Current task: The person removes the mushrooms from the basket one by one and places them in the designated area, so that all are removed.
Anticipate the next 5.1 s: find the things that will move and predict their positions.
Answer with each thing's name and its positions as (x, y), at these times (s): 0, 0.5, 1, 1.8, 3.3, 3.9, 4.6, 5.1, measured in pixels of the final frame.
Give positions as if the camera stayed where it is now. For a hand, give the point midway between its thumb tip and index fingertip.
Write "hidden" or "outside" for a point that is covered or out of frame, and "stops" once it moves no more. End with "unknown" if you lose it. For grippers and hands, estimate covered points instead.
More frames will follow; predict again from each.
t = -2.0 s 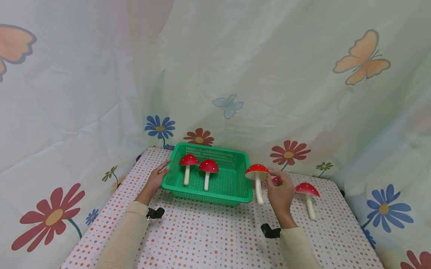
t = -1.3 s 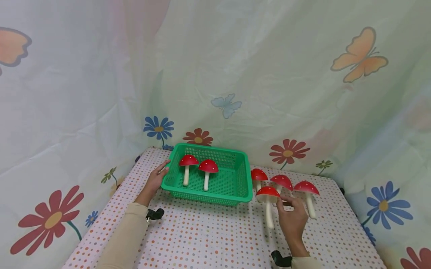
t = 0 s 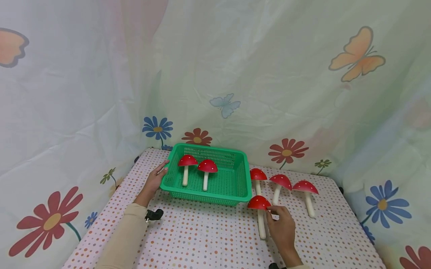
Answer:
right hand: (278, 210) (278, 209) (263, 196) (232, 161) (222, 169) (219, 166) (218, 165) (214, 165)

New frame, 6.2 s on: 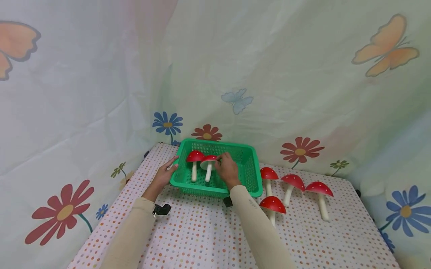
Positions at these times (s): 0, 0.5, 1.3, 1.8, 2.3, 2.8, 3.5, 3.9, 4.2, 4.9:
red-capped toy mushroom with white stem: (210, 166) (213, 162) (249, 183) (298, 206) (302, 215) (300, 214) (296, 218) (295, 220) stops
right hand: (226, 161) (231, 157) (273, 180) (322, 206) (328, 216) (324, 216) (322, 224) (322, 228) (324, 227) (300, 201)

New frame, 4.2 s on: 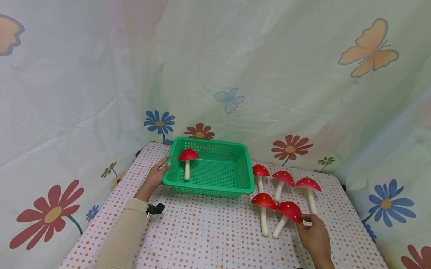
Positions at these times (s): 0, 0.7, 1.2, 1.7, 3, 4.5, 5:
red-capped toy mushroom with white stem: (187, 161) (187, 161) (187, 161) (187, 161) (188, 164) (195, 155) (232, 151)
right hand: (313, 221) (290, 196) (244, 164) (224, 132) (203, 161) (214, 150) (250, 146)

